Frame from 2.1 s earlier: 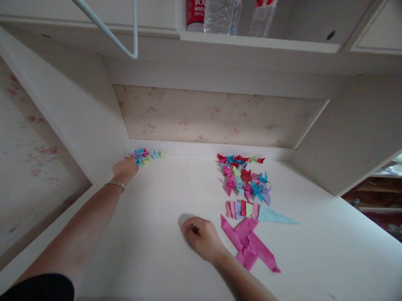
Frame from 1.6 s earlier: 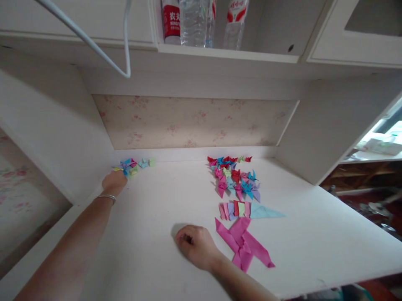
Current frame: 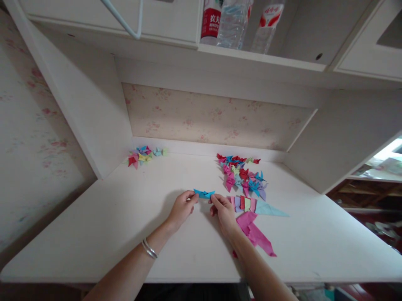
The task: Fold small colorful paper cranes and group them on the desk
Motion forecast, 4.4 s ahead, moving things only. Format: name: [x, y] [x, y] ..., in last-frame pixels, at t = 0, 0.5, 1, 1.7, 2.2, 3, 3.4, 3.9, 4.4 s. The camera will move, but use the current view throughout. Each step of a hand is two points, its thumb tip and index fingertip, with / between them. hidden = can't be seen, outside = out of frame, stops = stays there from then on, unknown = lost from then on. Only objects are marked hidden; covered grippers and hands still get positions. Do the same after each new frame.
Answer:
blue paper crane: [205, 194] [204, 195] [204, 195] [204, 195] [203, 195] [226, 169] [246, 158] [252, 160] [249, 161]
left hand: [200, 194]/[199, 198] [200, 196]/[197, 202] [200, 195]/[196, 201] [200, 195]/[198, 191] [196, 194]/[195, 189] [219, 171]/[219, 170] [240, 157]/[242, 157] [248, 158]/[249, 157] [247, 159]/[246, 158]
right hand: [213, 195]/[210, 200] [212, 195]/[211, 203] [212, 195]/[211, 203] [211, 196]/[210, 202] [211, 196]/[210, 202] [251, 190]/[246, 194] [286, 214]/[281, 216] [284, 207]/[279, 211] [286, 206]/[279, 213]

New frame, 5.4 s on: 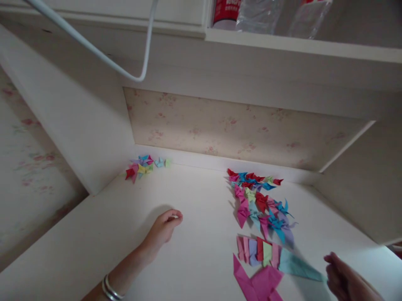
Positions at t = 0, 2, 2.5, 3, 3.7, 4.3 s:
yellow paper crane: [143, 169] [143, 174] [190, 202] [189, 218] stops

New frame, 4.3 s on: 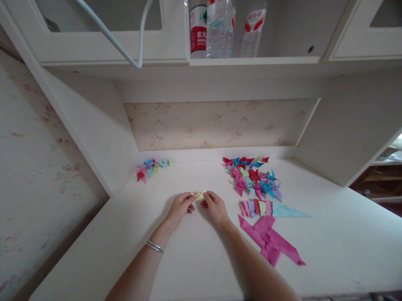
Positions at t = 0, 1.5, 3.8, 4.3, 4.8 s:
yellow paper crane: [200, 197] [200, 197] [268, 166] [267, 165] [266, 163]
right hand: [206, 193]/[201, 196] [205, 192]/[202, 197] [273, 164]/[270, 165] unknown

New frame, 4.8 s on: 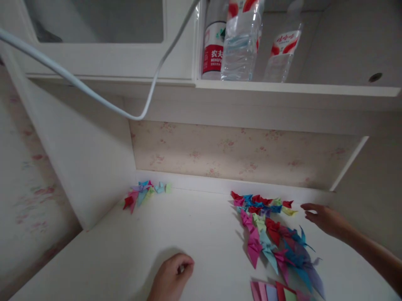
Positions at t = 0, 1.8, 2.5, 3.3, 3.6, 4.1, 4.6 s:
red paper crane: [129, 201] [124, 203] [200, 266] [207, 275] [204, 271] stops
left hand: [191, 264]/[194, 269] [121, 214]/[128, 206] [195, 275]/[197, 263] [198, 286]/[200, 276] [200, 289]/[201, 280] [197, 285]/[197, 279] [196, 285]/[197, 284]
right hand: [305, 212]/[301, 208] [196, 294]/[187, 287] [207, 284]/[210, 255] [220, 285]/[211, 277] [217, 282]/[210, 279] [216, 282]/[209, 280] [216, 285]/[211, 284]

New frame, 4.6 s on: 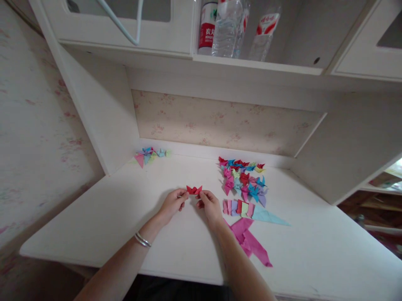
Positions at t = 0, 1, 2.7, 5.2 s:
red paper crane: [194, 191] [194, 190] [191, 201] [252, 170]
left hand: [190, 193]/[190, 196] [191, 194]/[191, 197] [190, 198]/[190, 196] [248, 167]/[247, 166]

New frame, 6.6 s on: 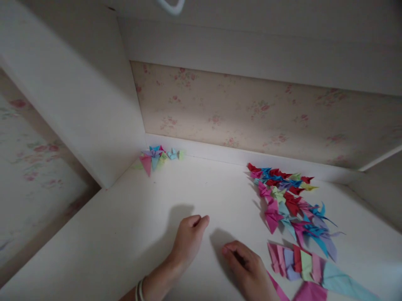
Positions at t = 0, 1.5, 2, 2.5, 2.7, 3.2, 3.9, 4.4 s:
lavender paper crane: [146, 153] [146, 153] [145, 155] [189, 184] [224, 211] [220, 223] [218, 226] [212, 228]
right hand: [225, 246]/[223, 257] [146, 162]/[149, 155] [142, 159]/[144, 160] [194, 196]/[199, 179] [231, 224]/[232, 207] [229, 236]/[230, 220] [242, 231]/[235, 229] [226, 252]/[220, 227]

